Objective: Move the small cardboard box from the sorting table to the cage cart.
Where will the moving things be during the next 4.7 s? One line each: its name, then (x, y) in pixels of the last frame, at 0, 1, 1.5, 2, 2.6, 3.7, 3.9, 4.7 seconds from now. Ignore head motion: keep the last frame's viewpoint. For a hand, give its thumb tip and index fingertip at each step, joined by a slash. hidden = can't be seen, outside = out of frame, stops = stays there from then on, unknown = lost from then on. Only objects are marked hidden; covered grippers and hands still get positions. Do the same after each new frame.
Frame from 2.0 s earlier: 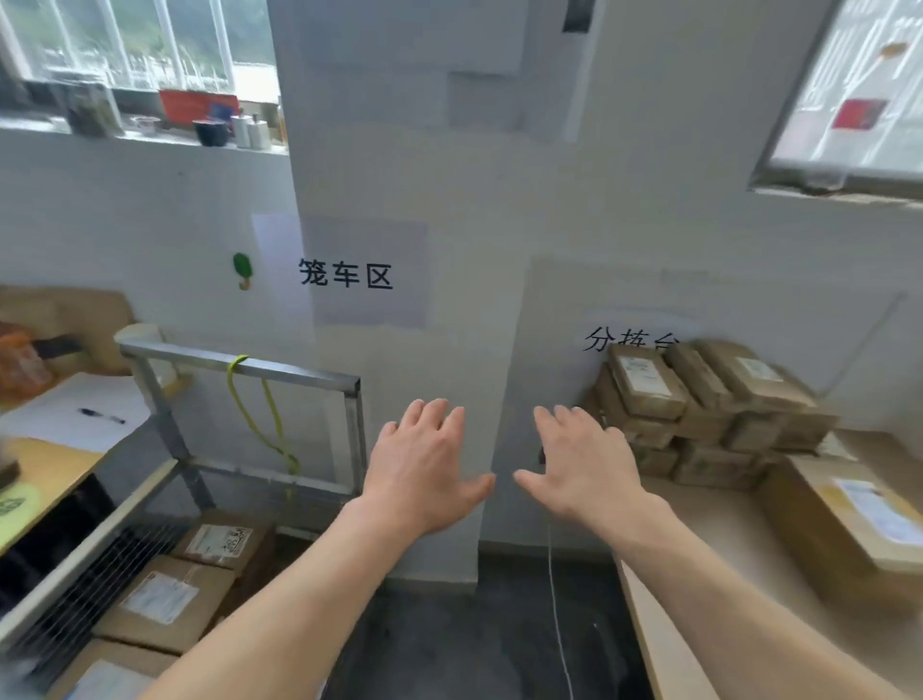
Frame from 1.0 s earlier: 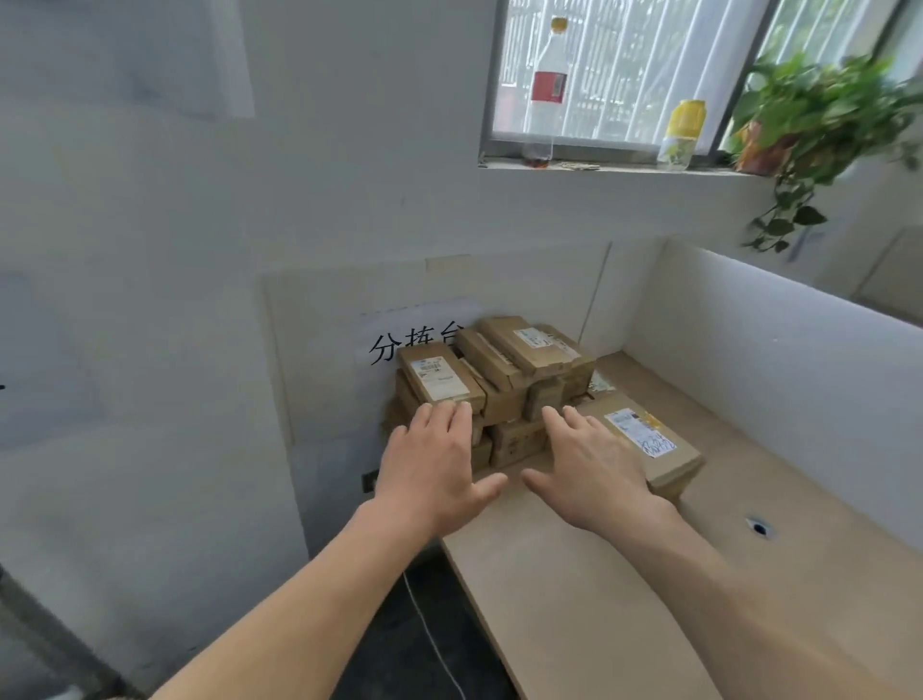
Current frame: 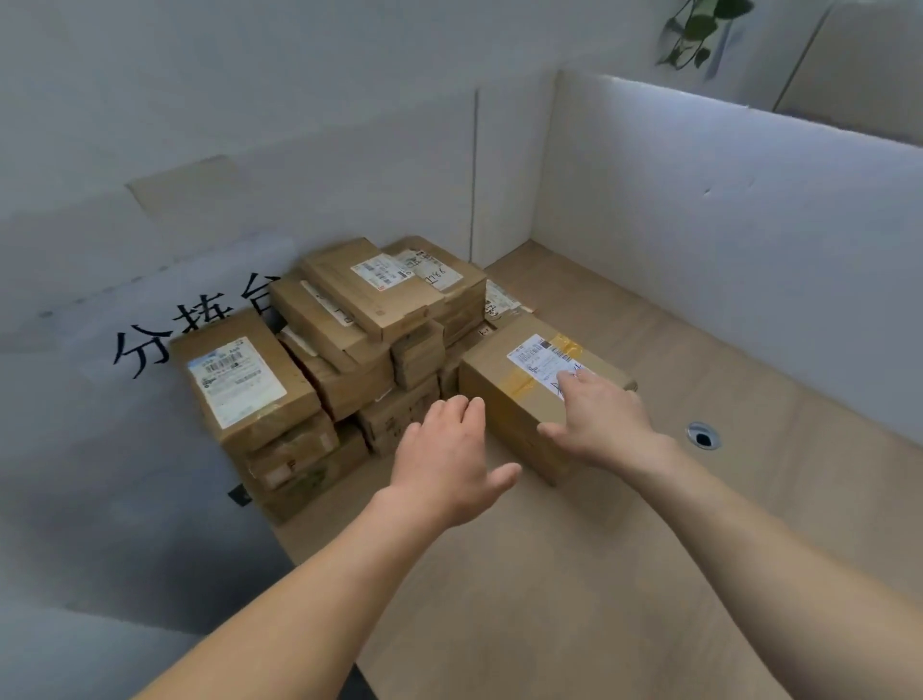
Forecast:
cardboard box with yellow tape: (539, 381) (491, 511) (388, 677) outside outside outside outside outside
left hand: (518, 457)/(478, 397) (486, 579)/(451, 509) outside outside unknown
right hand: (539, 421)/(563, 396) (495, 563)/(531, 456) outside/(430, 633) outside outside outside outside outside

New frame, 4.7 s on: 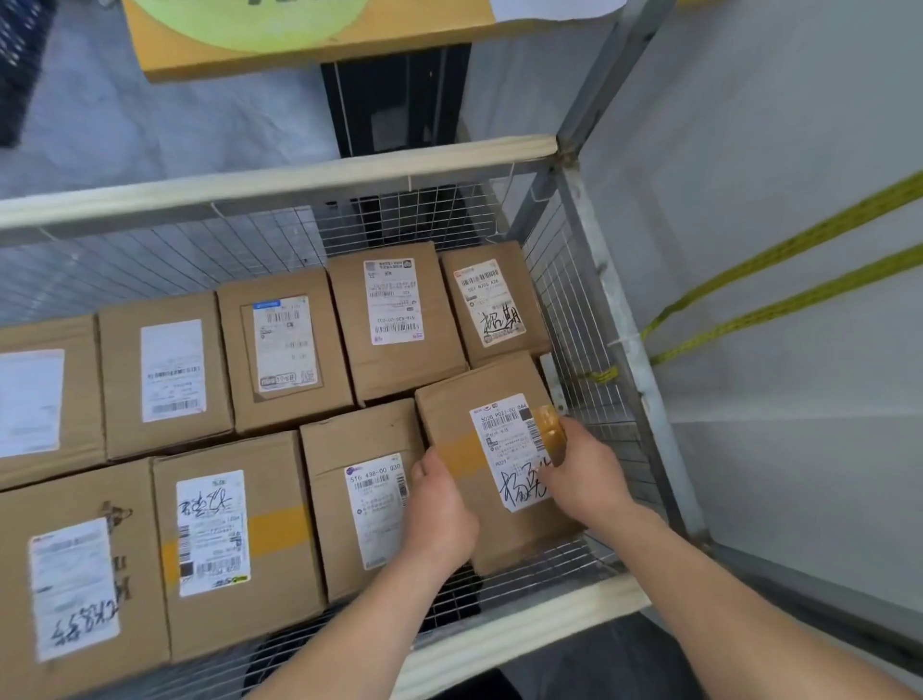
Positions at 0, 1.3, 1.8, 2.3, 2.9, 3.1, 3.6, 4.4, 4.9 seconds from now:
left hand: (463, 511)/(443, 450) (476, 499)/(440, 455) (453, 476)/(437, 409) (392, 615)/(388, 294) unknown
right hand: (538, 468)/(547, 434) (516, 480)/(527, 436) (502, 458)/(513, 411) (505, 587)/(639, 395) unknown

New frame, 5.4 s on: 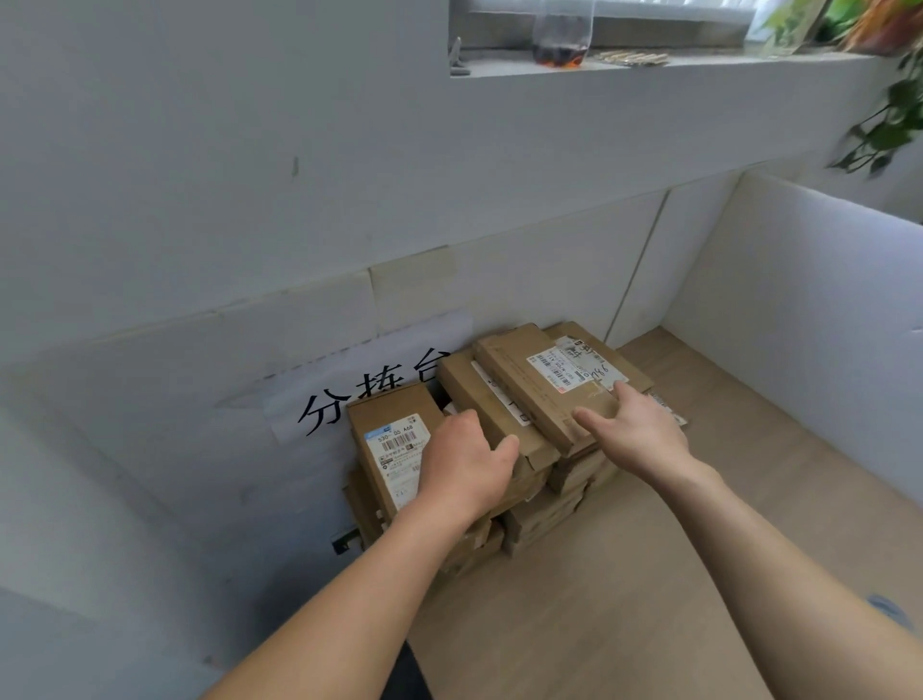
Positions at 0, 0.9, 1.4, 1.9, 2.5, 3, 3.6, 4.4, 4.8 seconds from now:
flat box with small orange-marked label: (544, 382) (530, 387) (527, 389) (552, 390) (554, 391) (475, 457) outside hidden hidden
cardboard box marked 7786: (493, 407) (473, 394) (472, 395) (488, 396) (469, 393) (349, 474) outside hidden hidden
left hand: (512, 431)/(491, 426) (510, 434)/(511, 429) (508, 439)/(521, 423) (509, 428)/(500, 421) (479, 456)/(438, 394) (312, 598)/(261, 503) outside unknown
right hand: (575, 404)/(616, 382) (559, 410)/(571, 415) (555, 415)/(569, 402) (582, 415)/(581, 407) (587, 437)/(591, 386) (525, 524)/(534, 424) outside/(364, 668) unknown

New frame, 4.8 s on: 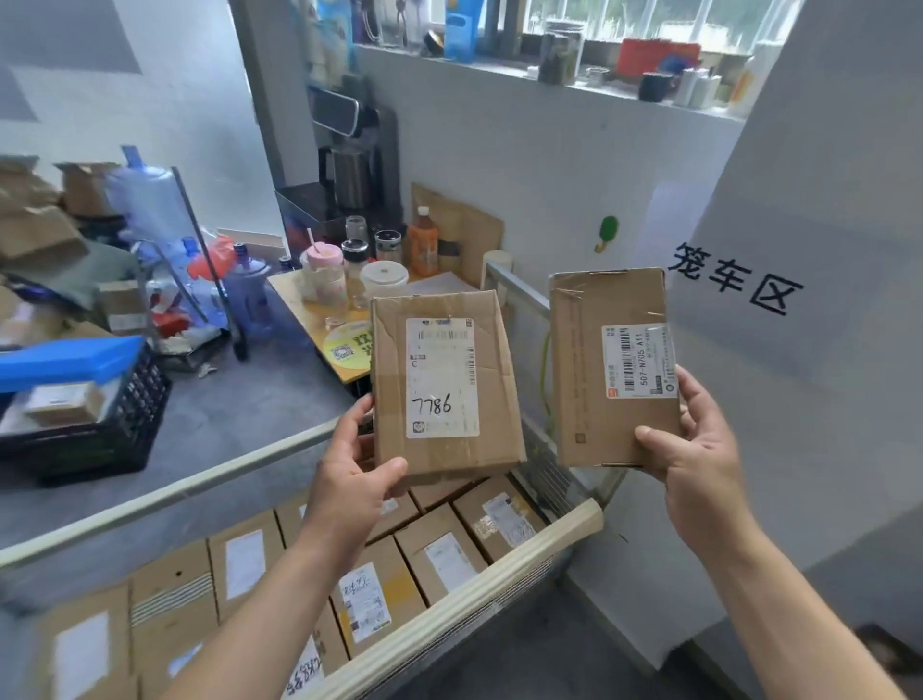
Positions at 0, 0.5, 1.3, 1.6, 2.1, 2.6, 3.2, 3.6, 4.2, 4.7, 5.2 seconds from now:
flat box with small orange-marked label: (616, 367) (423, 311) (415, 362) (445, 415) (462, 433) (466, 432) (461, 420) (445, 392) hidden hidden hidden
cardboard box marked 7786: (444, 384) (284, 345) (327, 390) (378, 433) (411, 457) (425, 454) (425, 439) (421, 430) (421, 430) hidden hidden
left hand: (401, 457)/(378, 392) (252, 414)/(224, 358) (302, 448)/(279, 407) (361, 481)/(340, 447) (401, 490)/(379, 468) (421, 483)/(397, 466) (418, 461)/(400, 453) (424, 408)/(410, 378) (642, 391)/(626, 333) outside outside
right hand: (638, 431)/(663, 367) (457, 367)/(475, 310) (439, 395)/(442, 358) (467, 442)/(468, 411) (482, 452)/(482, 430) (485, 448)/(479, 429) (475, 436)/(480, 415) (479, 414)/(489, 378) (708, 428)/(765, 376) outside outside

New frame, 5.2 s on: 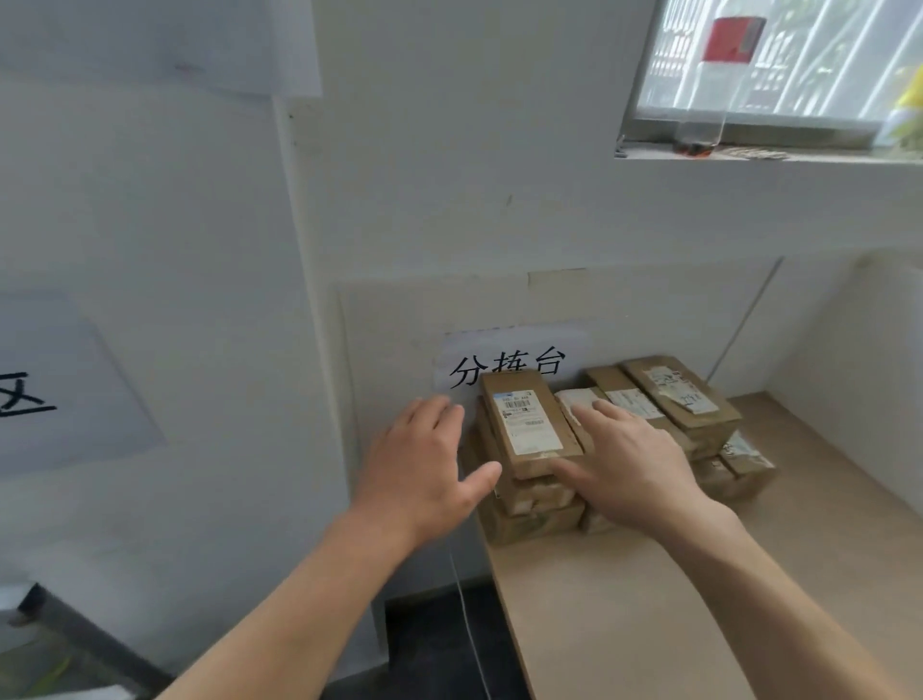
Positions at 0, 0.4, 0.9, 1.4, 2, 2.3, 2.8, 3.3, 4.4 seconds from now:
box with large blue-cornered label: (528, 421) (528, 421) (528, 421) (531, 417) (530, 419) (529, 418) (517, 421) (538, 411) (595, 416)
slim box with small QR label: (537, 491) (537, 491) (537, 491) (537, 491) (537, 491) (537, 491) (537, 491) (537, 491) (522, 429)
left hand: (496, 460)/(459, 403) (515, 422)/(487, 375) (527, 435)/(500, 418) (534, 439)/(515, 433) (519, 443)/(502, 422) (515, 442)/(501, 418) (503, 445)/(489, 424) (520, 438)/(516, 415) (523, 479)/(497, 437)
right hand: (542, 455)/(568, 414) (567, 420)/(599, 384) (602, 441)/(629, 440) (610, 432)/(633, 443) (616, 434)/(633, 442) (616, 434)/(634, 434) (600, 421)/(612, 415) (572, 434)/(570, 423) (626, 438)/(628, 427)

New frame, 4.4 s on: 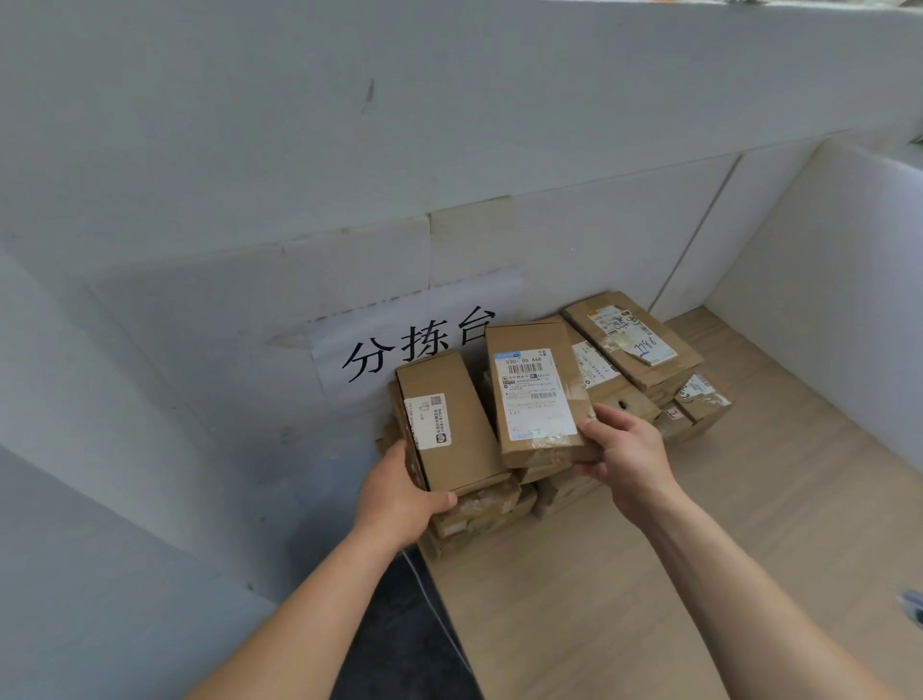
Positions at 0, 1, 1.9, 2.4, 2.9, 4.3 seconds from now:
box with large blue-cornered label: (538, 395) (528, 410) outside hidden hidden outside
slim box with small QR label: (448, 424) (417, 432) hidden hidden hidden outside
left hand: (457, 498)/(417, 441) (398, 519)/(363, 444) unknown
right hand: (579, 421)/(579, 404) (576, 442)/(585, 421) outside unknown

